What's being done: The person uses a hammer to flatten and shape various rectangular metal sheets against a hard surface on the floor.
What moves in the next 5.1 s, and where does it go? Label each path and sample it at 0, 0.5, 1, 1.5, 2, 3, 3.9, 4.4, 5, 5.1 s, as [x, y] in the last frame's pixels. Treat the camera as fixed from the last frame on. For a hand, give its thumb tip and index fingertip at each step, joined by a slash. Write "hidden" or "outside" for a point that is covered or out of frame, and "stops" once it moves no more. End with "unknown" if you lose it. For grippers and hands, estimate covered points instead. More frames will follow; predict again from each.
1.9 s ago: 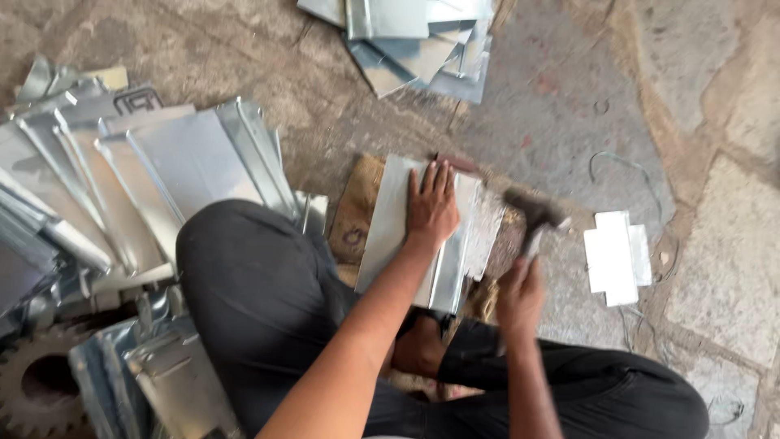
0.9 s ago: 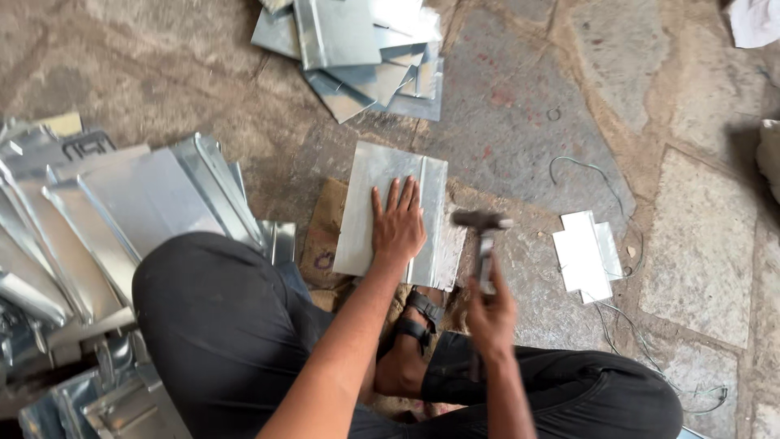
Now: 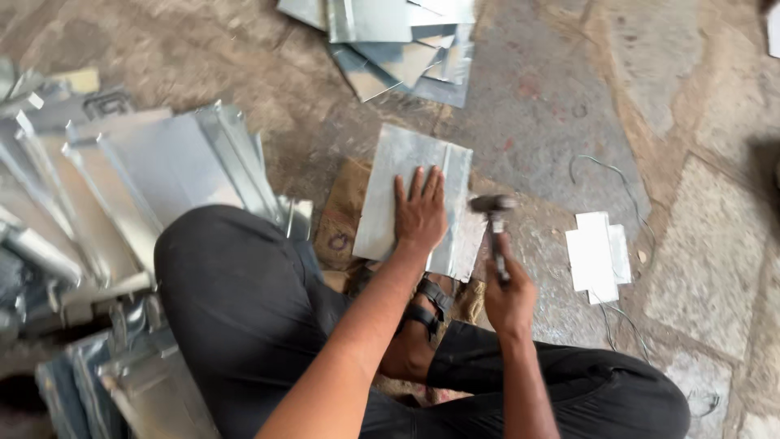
ball-peen hammer: [498, 241] [519, 265] [477, 275] [474, 270] [491, 283] [501, 316] [470, 290] [477, 297] [478, 289] [483, 289]
rectangular metal sheet with a crease: [413, 199] [416, 192] [413, 190] [412, 174] [414, 181] [404, 235] [383, 206] [392, 208] [397, 208] [402, 207]
left hand: [436, 197]/[437, 163] [440, 198]/[439, 166] [437, 199]/[438, 166] [441, 183]/[438, 150] [441, 183]/[439, 150] [450, 206]/[432, 172] [423, 214]/[455, 191] [442, 214]/[448, 187] [448, 218]/[452, 187] [441, 216]/[451, 188]
right hand: [482, 258]/[495, 229] [506, 283]/[528, 258] [477, 302]/[473, 281] [471, 296]/[487, 261] [479, 302]/[495, 277] [485, 326]/[516, 301] [472, 307]/[477, 292] [478, 308]/[464, 336] [477, 304]/[473, 324] [480, 309]/[471, 324]

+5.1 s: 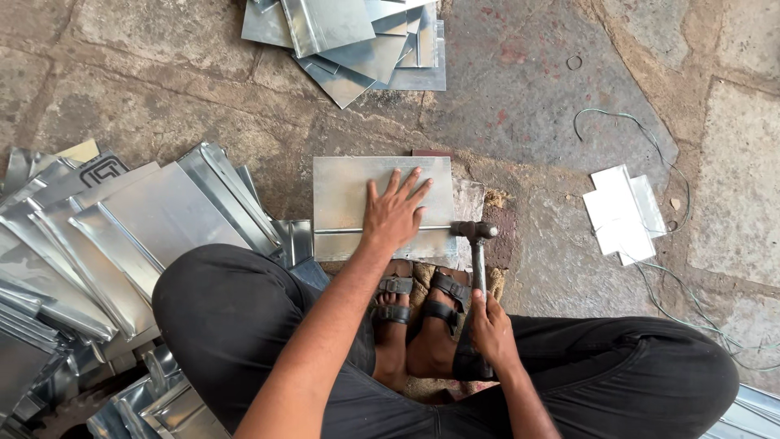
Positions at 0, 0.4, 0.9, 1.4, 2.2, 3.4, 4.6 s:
ball-peen hammer: [478, 276] [524, 253] [478, 267] [616, 338] [495, 255] [480, 256] [469, 263]
left hand: [423, 209]/[428, 180] [419, 202]/[421, 171] [421, 201]/[419, 169] [421, 202]/[419, 171] [408, 200]/[407, 166] [405, 202]/[407, 166] [401, 209]/[402, 174]
right hand: [477, 296]/[472, 312] [529, 281]/[510, 306] [497, 291]/[494, 312] [592, 320]/[565, 314] [504, 289]/[495, 309] [487, 283]/[480, 302] [472, 285]/[476, 297]

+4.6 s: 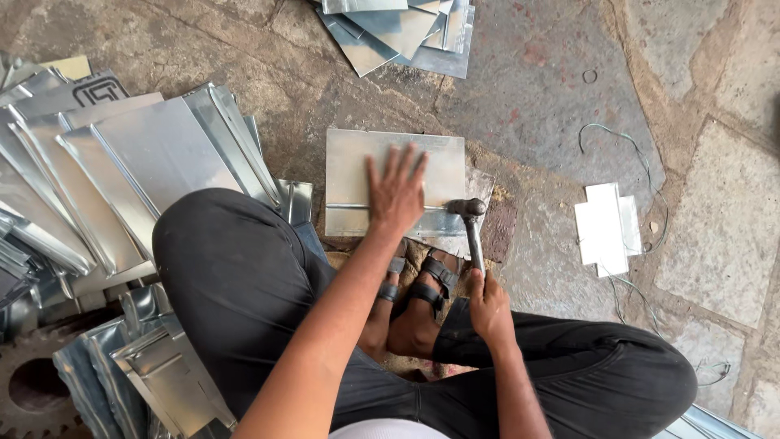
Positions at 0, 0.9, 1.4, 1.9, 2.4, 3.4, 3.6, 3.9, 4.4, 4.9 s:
ball-peen hammer: [475, 251] [506, 227] [492, 231] [493, 235] [545, 229] [531, 234] [496, 234] [494, 243] [491, 237] [498, 229]
right hand: [476, 272]/[477, 284] [510, 260]/[497, 279] [501, 266]/[491, 282] [506, 264]/[498, 277] [543, 265]/[525, 281] [514, 264]/[502, 279] [502, 263]/[492, 280] [498, 270]/[489, 276] [499, 262]/[488, 276] [502, 261]/[489, 277]

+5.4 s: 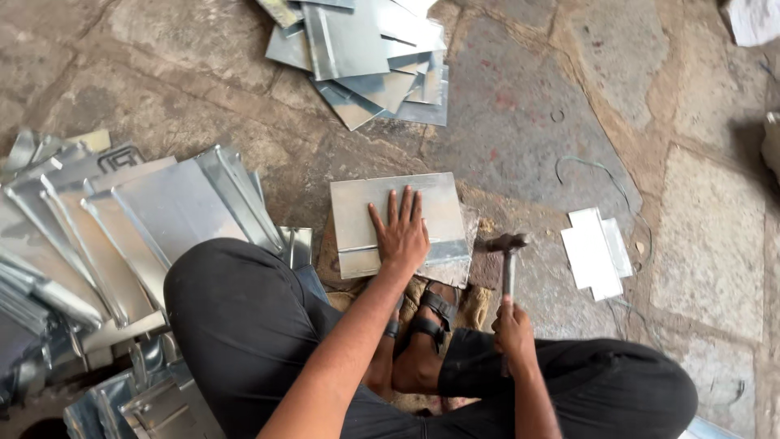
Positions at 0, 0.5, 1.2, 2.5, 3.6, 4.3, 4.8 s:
ball-peen hammer: [508, 280] [509, 286] [520, 288] [518, 280] [482, 293] [517, 282] [527, 281]
rectangular metal sheet with a crease: [399, 224] [408, 229] [410, 217] [436, 201] [440, 196] [443, 203] [443, 194]
left hand: [422, 223]/[416, 193] [457, 260]/[462, 233] [455, 193]/[448, 167] [434, 205]/[387, 194] [437, 203]/[393, 192] [438, 200]/[394, 193] [437, 202]/[398, 197]
right hand: [506, 298]/[499, 319] [507, 301]/[501, 318] [508, 300]/[505, 313] [509, 305]/[499, 321] [496, 323]/[493, 340] [522, 314]/[515, 338] [535, 309]/[530, 319]

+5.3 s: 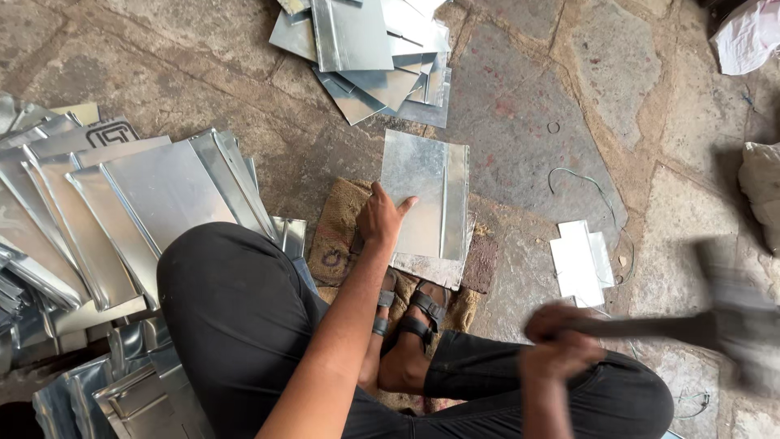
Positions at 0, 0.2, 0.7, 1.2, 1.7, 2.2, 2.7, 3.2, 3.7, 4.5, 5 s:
ball-peen hammer: [658, 328] [477, 271] [542, 298] [650, 324] [659, 295] [557, 263] [507, 271] [474, 288] [472, 294] [548, 276] [494, 281]
right hand: [574, 333]/[544, 325] [488, 305]/[480, 323] [514, 315]/[499, 328] [571, 343]/[538, 336] [601, 343]/[562, 346] [541, 319]/[522, 340] [513, 318]/[499, 340] [484, 324]/[475, 346] [481, 330]/[469, 350] [524, 323]/[500, 330] [484, 320]/[480, 331]

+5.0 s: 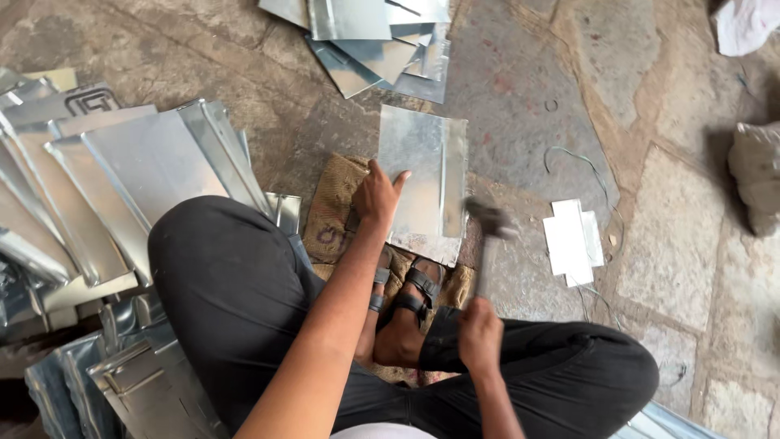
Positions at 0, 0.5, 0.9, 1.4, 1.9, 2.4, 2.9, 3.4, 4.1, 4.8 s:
ball-peen hammer: [484, 260] [451, 267] [486, 264] [456, 278] [494, 314] [504, 314] [499, 309] [496, 307] [641, 356] [585, 291]
rectangular metal sheet with a crease: [420, 172] [412, 175] [413, 173] [416, 174] [449, 134] [427, 243] [416, 244] [406, 241] stops
left hand: [409, 173]/[374, 170] [405, 172]/[368, 163] [401, 175]/[362, 165] [402, 176]/[364, 166] [415, 174]/[411, 165] [388, 261]/[397, 244] [402, 206]/[372, 183] [432, 205]/[434, 180] [424, 210]/[423, 182] [420, 213]/[422, 183]
right hand: [473, 298]/[468, 309] [469, 291]/[456, 314] [483, 302]/[465, 319] [467, 314]/[456, 336] [487, 324]/[478, 338] [498, 325]/[488, 338] [494, 325]/[484, 338] [481, 325]/[475, 338] [560, 311]/[542, 309] [518, 283]/[508, 285]

